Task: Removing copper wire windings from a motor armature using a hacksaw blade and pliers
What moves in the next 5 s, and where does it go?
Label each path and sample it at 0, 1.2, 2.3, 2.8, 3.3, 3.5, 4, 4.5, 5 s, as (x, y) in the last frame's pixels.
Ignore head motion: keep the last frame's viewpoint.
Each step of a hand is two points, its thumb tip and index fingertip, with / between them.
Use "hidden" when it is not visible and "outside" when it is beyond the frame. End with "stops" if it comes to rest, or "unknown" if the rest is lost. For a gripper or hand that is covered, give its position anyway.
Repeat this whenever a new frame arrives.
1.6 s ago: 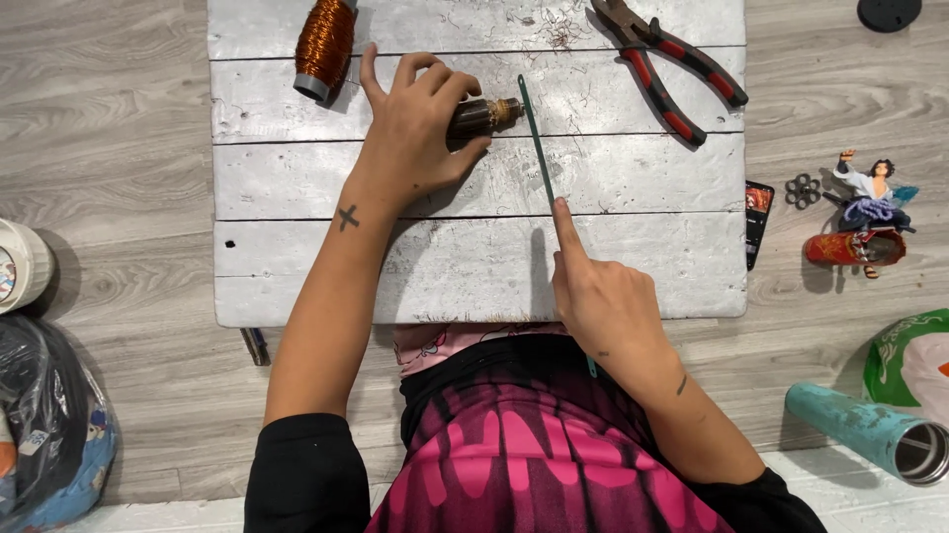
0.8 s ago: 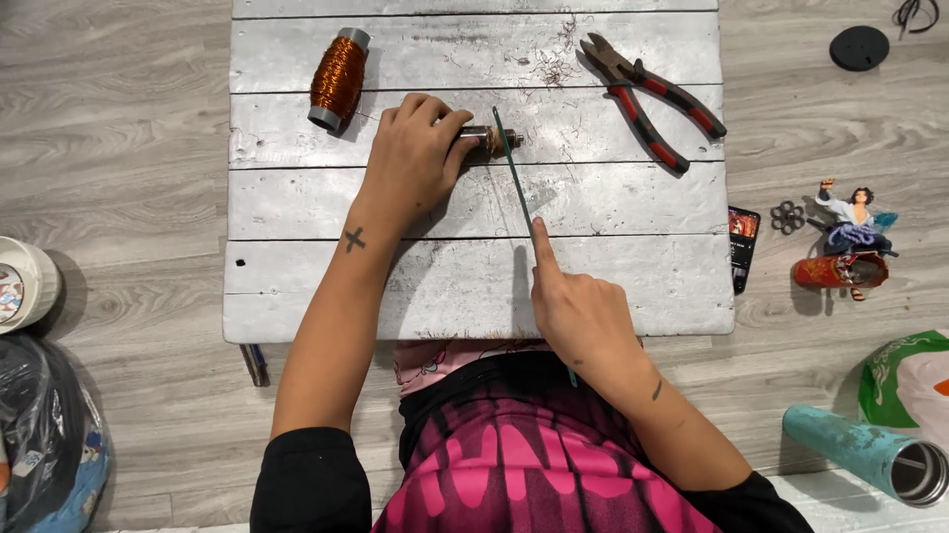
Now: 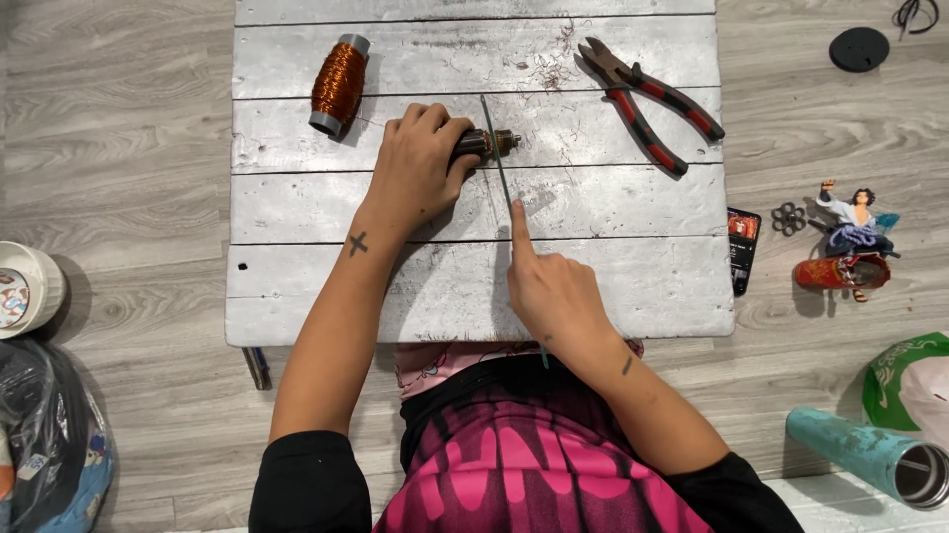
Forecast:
green hacksaw blade: (513, 230) (518, 233) (538, 248) (512, 204) (518, 212) (511, 215) (505, 205) (503, 198) (508, 210)
right hand: (528, 265)/(523, 201) (543, 288)/(522, 216) (548, 274)/(531, 219) (521, 229)/(512, 177) (532, 254)/(522, 193) (528, 262)/(513, 198) (522, 256)/(509, 194) (512, 245)/(503, 184) (517, 251)/(510, 191)

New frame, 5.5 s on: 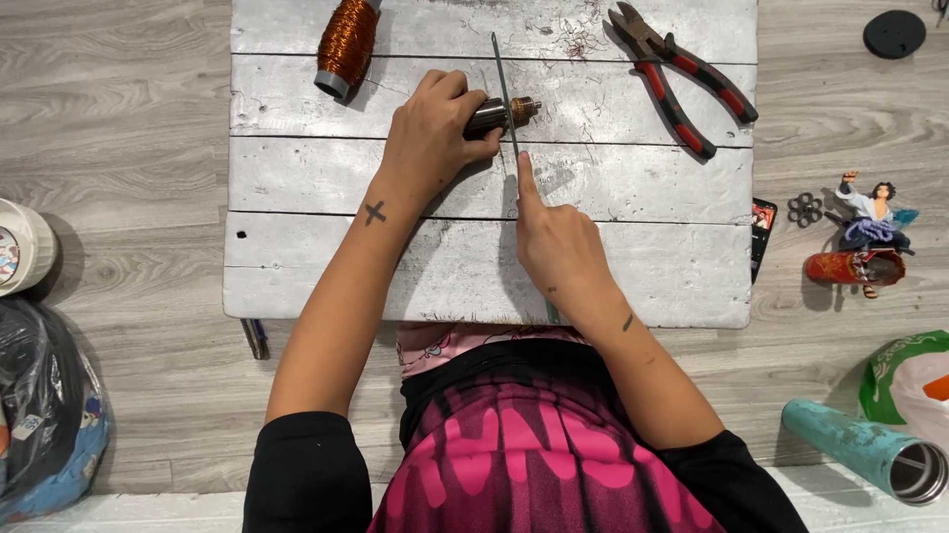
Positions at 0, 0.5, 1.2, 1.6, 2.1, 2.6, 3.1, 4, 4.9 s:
motor armature: (497, 113) (497, 114) (495, 114) (496, 112) (494, 113) (495, 114) (478, 86) (476, 95) (482, 112)
green hacksaw blade: (522, 178) (528, 180) (530, 207) (524, 179) (546, 222) (611, 243) (589, 237) stops
red and black pliers: (678, 73) (678, 73) (678, 73) (678, 73) (678, 73) (678, 73) (678, 73) (720, 28) (775, 32)
left hand: (495, 129)/(476, 109) (495, 128)/(477, 109) (496, 130)/(478, 108) (496, 126)/(476, 110) (496, 126)/(474, 113) (497, 130)/(472, 115) (484, 99)/(453, 78) (482, 112)/(466, 84) (487, 129)/(476, 99)
right hand: (532, 219)/(524, 155) (545, 225)/(531, 159) (543, 248)/(536, 184) (538, 224)/(527, 162) (567, 277)/(553, 208) (603, 272)/(600, 220) (654, 111)/(694, 110) (711, 77)/(721, 98) (719, 72)/(733, 109)

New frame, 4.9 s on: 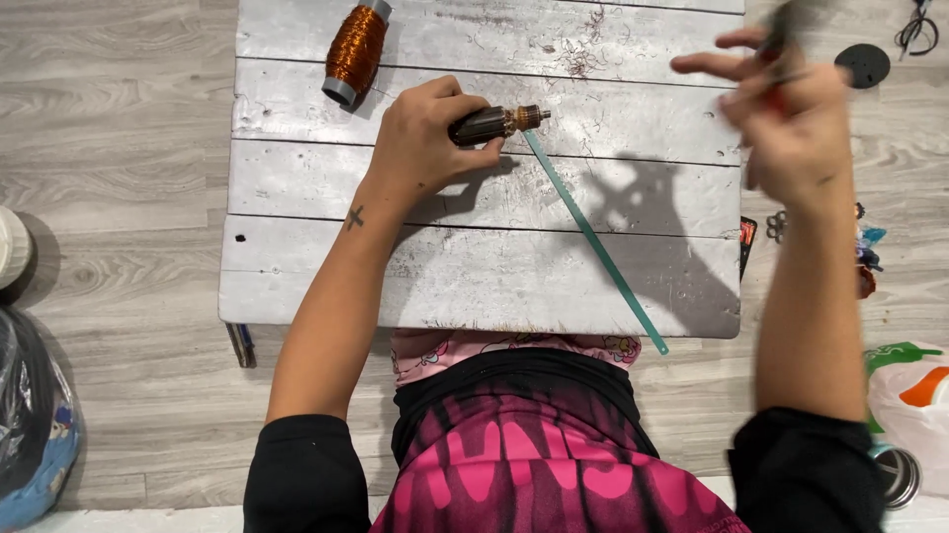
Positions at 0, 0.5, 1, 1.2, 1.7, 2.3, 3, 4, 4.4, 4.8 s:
motor armature: (494, 123) (506, 138) (499, 138) (498, 140) (497, 144) (499, 143) (496, 146) (509, 145) (519, 138) (507, 143)
red and black pliers: (777, 59) (609, 117) (597, 112) (593, 116) (582, 118) (591, 125) (599, 127) (759, 232) (800, 258) (775, 253)
left hand: (498, 140)/(489, 111) (510, 151)/(494, 127) (504, 152)/(481, 132) (501, 152)/(477, 135) (498, 157)/(479, 135) (497, 154)/(481, 134) (496, 159)/(482, 135) (505, 158)/(497, 131) (521, 155)/(510, 127) (508, 157)/(499, 130)
right hand: (723, 94)/(736, 129) (611, 164)/(649, 165) (640, 124)/(649, 142) (633, 124)/(645, 147) (621, 116)/(639, 126) (610, 137)/(633, 134) (641, 115)/(653, 135) unknown

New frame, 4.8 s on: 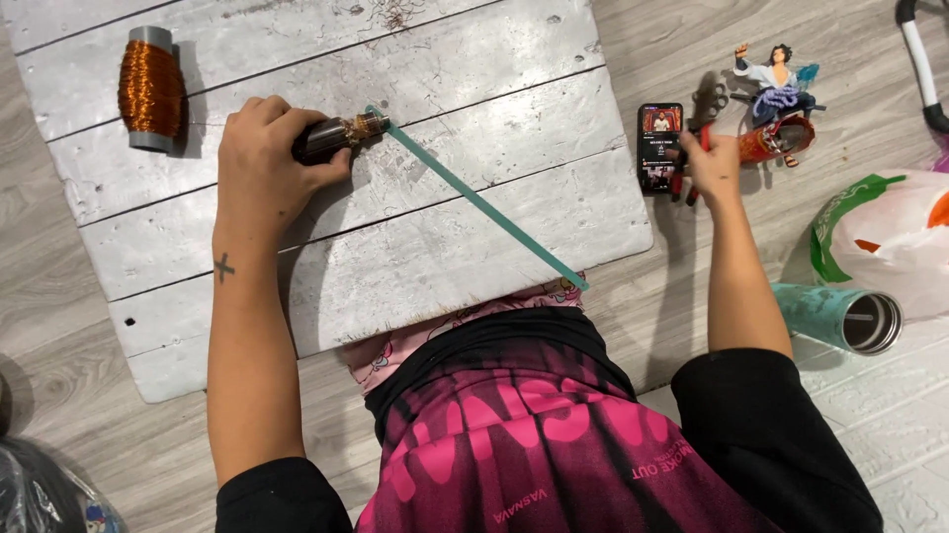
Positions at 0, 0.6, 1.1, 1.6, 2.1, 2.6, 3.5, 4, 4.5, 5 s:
red and black pliers: (700, 133) (535, 116) (427, 90) (420, 83) (415, 88) (420, 93) (410, 107) (420, 129) (434, 96) (450, 119)
right hand: (686, 136)/(687, 153) (551, 147)/(564, 141) (461, 113)/(490, 109) (435, 108)/(473, 82) (436, 86)/(469, 81) (431, 112)/(467, 94) (436, 73)/(447, 90) (444, 142)/(442, 114) (416, 118)/(432, 131) (424, 111)/(400, 135)

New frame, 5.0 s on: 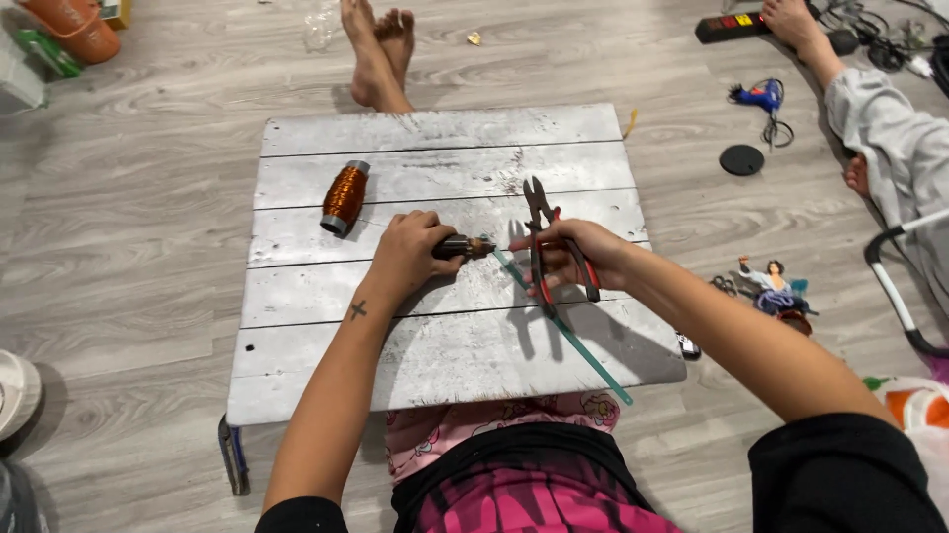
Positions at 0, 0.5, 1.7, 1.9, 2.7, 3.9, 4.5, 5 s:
motor armature: (463, 247) (456, 221) (436, 193) (436, 190) (440, 195) stops
red and black pliers: (553, 241) (548, 205) (494, 215) (494, 214) (500, 215) stops
left hand: (456, 260)/(451, 235) (463, 230)/(452, 213) (450, 206)/(422, 184) (444, 207)/(423, 176) (446, 204)/(429, 189) (432, 206)/(432, 198) (442, 208)/(429, 188) (443, 211)/(434, 195)
right hand: (539, 233)/(516, 245) (542, 226)/(504, 206) (501, 247)/(512, 192) (501, 246)/(513, 193) (520, 238)/(514, 210) (506, 249)/(508, 233) (527, 233)/(520, 223) (508, 248)/(510, 221)

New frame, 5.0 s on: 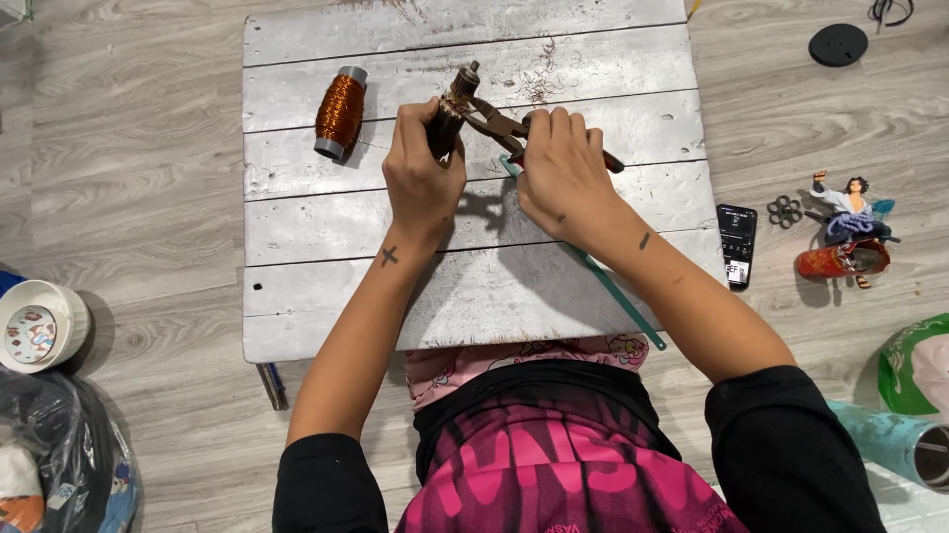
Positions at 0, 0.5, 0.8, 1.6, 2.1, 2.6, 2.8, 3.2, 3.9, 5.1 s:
motor armature: (451, 113) (450, 111) (450, 109) (456, 131) (474, 148) (473, 151) (471, 155) stops
red and black pliers: (523, 139) (520, 146) (518, 145) (541, 146) (552, 143) (547, 147) (545, 146) (545, 128) (535, 113) (530, 131)
left hand: (450, 134)/(436, 113) (440, 139)/(435, 114) (439, 139)/(436, 111) (447, 155)/(443, 123) (452, 160)/(468, 135) (458, 162)/(469, 135) (464, 166)/(467, 139) (464, 168)/(466, 141) (466, 170)/(463, 148) (469, 169)/(463, 150)
right hand: (530, 178)/(533, 144) (540, 164)/(531, 163) (541, 164)/(534, 166) (564, 150)/(556, 137) (558, 139)/(550, 103) (555, 140)/(561, 138) (555, 134)/(563, 136) (549, 135)/(558, 126) (537, 120)/(538, 101) (538, 112)/(553, 132)

